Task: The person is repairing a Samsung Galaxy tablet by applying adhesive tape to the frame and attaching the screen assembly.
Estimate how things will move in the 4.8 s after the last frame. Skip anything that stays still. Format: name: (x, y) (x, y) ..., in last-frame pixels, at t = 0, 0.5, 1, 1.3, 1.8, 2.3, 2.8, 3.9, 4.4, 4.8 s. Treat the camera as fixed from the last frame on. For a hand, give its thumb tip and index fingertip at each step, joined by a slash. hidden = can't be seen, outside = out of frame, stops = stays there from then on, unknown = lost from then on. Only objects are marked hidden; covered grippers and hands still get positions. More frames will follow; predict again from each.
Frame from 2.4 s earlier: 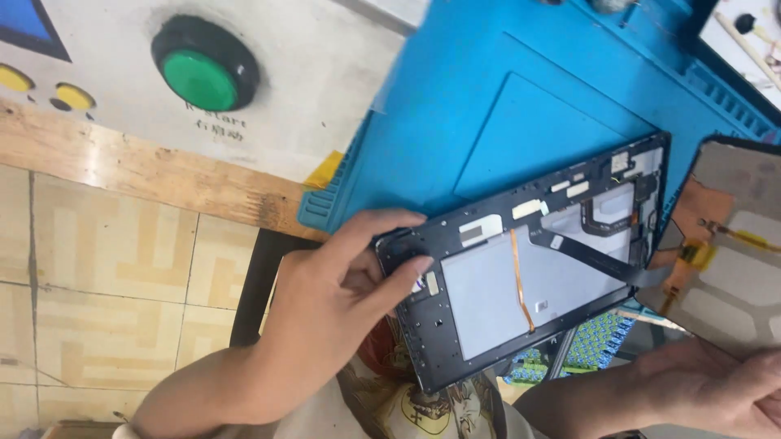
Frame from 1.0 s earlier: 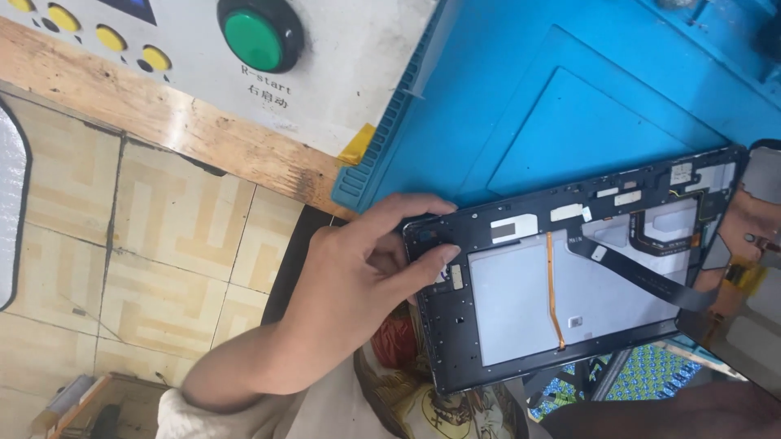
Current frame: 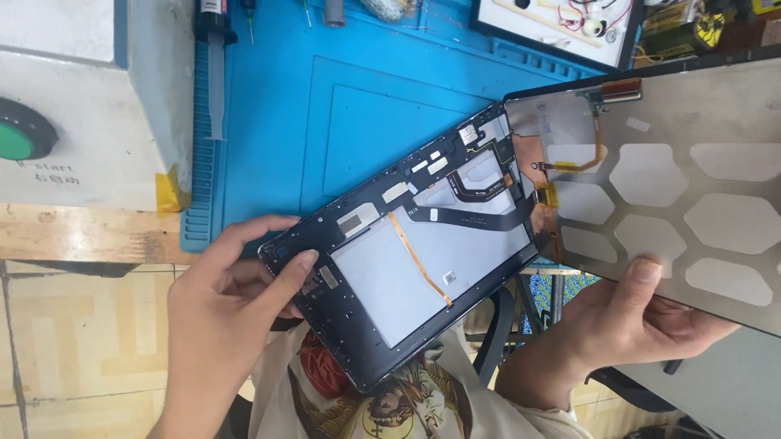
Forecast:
dark blue tablet body frame: (400, 244) (402, 248) (341, 316) (534, 189) (347, 325) (571, 204) (550, 181) hidden hidden hidden
black Samsung tablet screen assembly: (677, 189) (712, 189) (488, 305) (435, 289) (451, 267) (419, 260) (417, 240) (416, 208) stops
left hand: (310, 259)/(297, 224) (308, 258)/(292, 222) (311, 260)/(297, 222) (311, 264)/(298, 242) (300, 229)/(242, 162) (264, 264)/(268, 202) (298, 308)/(292, 252) (281, 297)/(262, 250) (286, 285)/(269, 255) (281, 282)/(262, 245)
right hand: (654, 259)/(739, 269) (643, 252)/(707, 261) (581, 294)/(617, 301) (553, 330)/(533, 295) (558, 315)/(525, 281) (535, 337)/(489, 292) (505, 308)/(489, 290) (583, 234)/(584, 214) (575, 235)/(581, 215) (573, 235)/(580, 215)

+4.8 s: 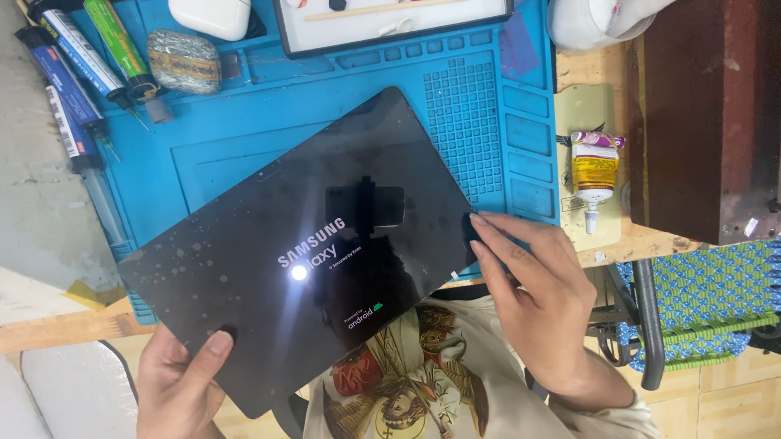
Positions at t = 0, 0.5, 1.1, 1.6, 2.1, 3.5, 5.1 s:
black Samsung tablet screen assembly: (303, 250) (312, 249) (305, 245) (306, 239) (302, 239) (304, 236) (327, 236)
left hand: (222, 333)/(213, 300) (228, 328)/(220, 289) (225, 324)/(220, 288) (223, 324)/(217, 295) (215, 327)/(212, 289) (230, 320)/(219, 331) (292, 357)/(260, 366)
right hand: (478, 243)/(475, 221) (481, 246)/(476, 225) (481, 243)/(473, 224) (470, 261)/(480, 217) (467, 260)/(483, 218) (468, 265)/(466, 235) unknown

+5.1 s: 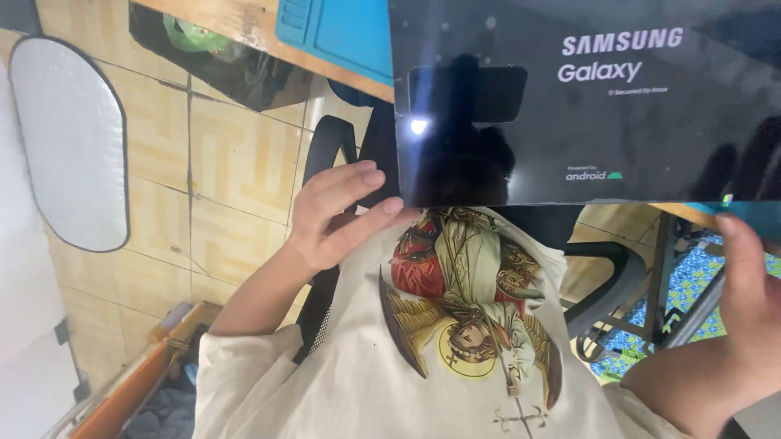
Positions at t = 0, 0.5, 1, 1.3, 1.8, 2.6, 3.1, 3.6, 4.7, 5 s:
black Samsung tablet screen assembly: (598, 79) (613, 86) (625, 52) (617, 71) (619, 95) (648, 96) (609, 56) (649, 44) (673, 74) outside
left hand: (414, 210)/(394, 200) (415, 204)/(421, 216) (414, 177)/(395, 94) (441, 120)/outside (415, 81)/outside (455, 113)/(434, 13) (470, 130)/outside (469, 136)/outside (432, 161)/(420, 139) (477, 144)/(494, 110)

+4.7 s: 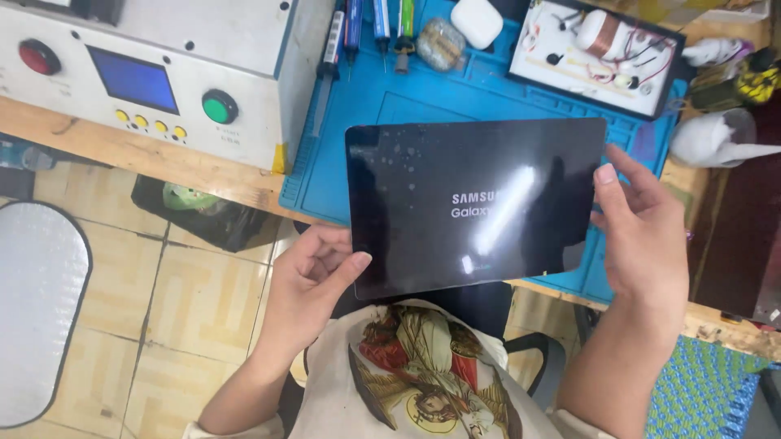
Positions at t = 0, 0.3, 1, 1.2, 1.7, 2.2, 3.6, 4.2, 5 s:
dark blue tablet body frame: hidden (572, 227) (555, 234) (551, 238) (546, 242) (521, 225) (616, 216) (619, 234) (647, 227)
black Samsung tablet screen assembly: (476, 205) (572, 232) (558, 251) (554, 258) (549, 266) (518, 260) (613, 221) (616, 241) (644, 239)
left hand: (366, 256)/(359, 245) (382, 239)/(387, 224) (387, 238)/(383, 193) (397, 262)/(385, 221) (392, 253)/(394, 232) (393, 243)/(395, 228) (503, 206)/(500, 192) (521, 232)/(528, 211) (652, 228)/(660, 221)
right hand: (606, 169)/(611, 156) (709, 215)/(706, 206) (698, 233)/(691, 236) (694, 242)/(693, 243) (699, 247)/(691, 250) (644, 288)/(682, 242) (685, 231)/(756, 176) (689, 243)/(695, 229) (697, 239)/(693, 225)

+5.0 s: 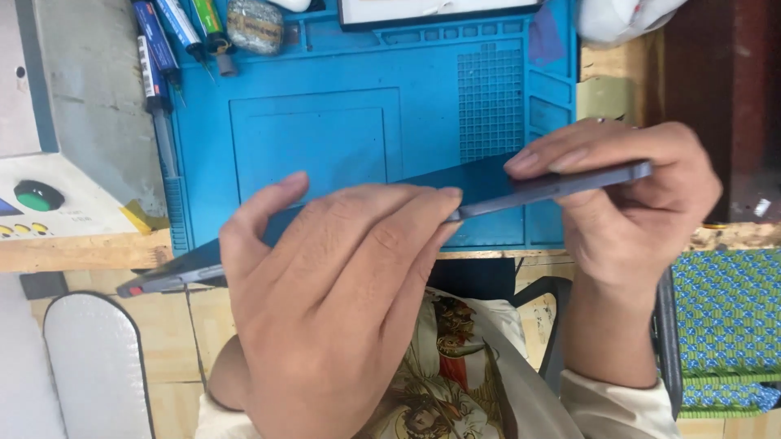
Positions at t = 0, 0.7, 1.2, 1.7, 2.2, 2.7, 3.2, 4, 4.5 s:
dark blue tablet body frame: (476, 198) (450, 141) (449, 144) (458, 161) (462, 162) (461, 162) (389, 136) (379, 91) (371, 76)
black Samsung tablet screen assembly: (476, 215) (451, 148) (450, 152) (459, 170) (463, 172) (462, 172) (402, 156) (382, 137) (370, 134)
left hand: (448, 212)/(452, 200) (394, 180)/(393, 168) (385, 166)/(384, 154) (403, 153)/(398, 138) (398, 147)/(393, 130) (383, 139)/(372, 120) (358, 147)/(340, 127) (305, 158)/(203, 90) (255, 206)/(177, 171)
right hand: (558, 186)/(562, 163) (561, 145)/(575, 125) (570, 147)/(581, 123) (558, 158)/(574, 128) (559, 146)/(577, 112) (557, 132)/(577, 94) (554, 97)/(574, 60) (508, 88)/(581, 24) (494, 90)/outside

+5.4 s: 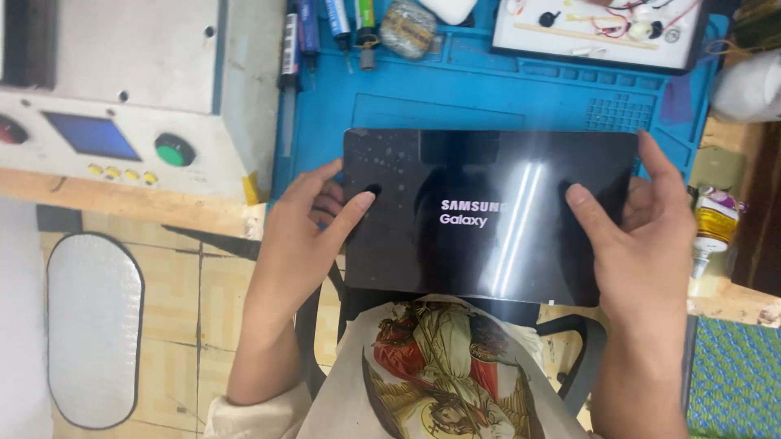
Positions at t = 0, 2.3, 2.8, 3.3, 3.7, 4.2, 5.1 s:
black Samsung tablet screen assembly: (482, 213) (485, 172) (497, 172) (482, 162) (471, 166) (502, 190) (517, 207)
left hand: (365, 197)/(344, 159) (362, 93)/(340, 104) unknown
right hand: (576, 190)/(643, 137) (555, 287)/(603, 189) (549, 261)/(603, 175) (558, 256)/(609, 171) (563, 278)/(597, 179) (637, 169)/(674, 112) (492, 4)/outside

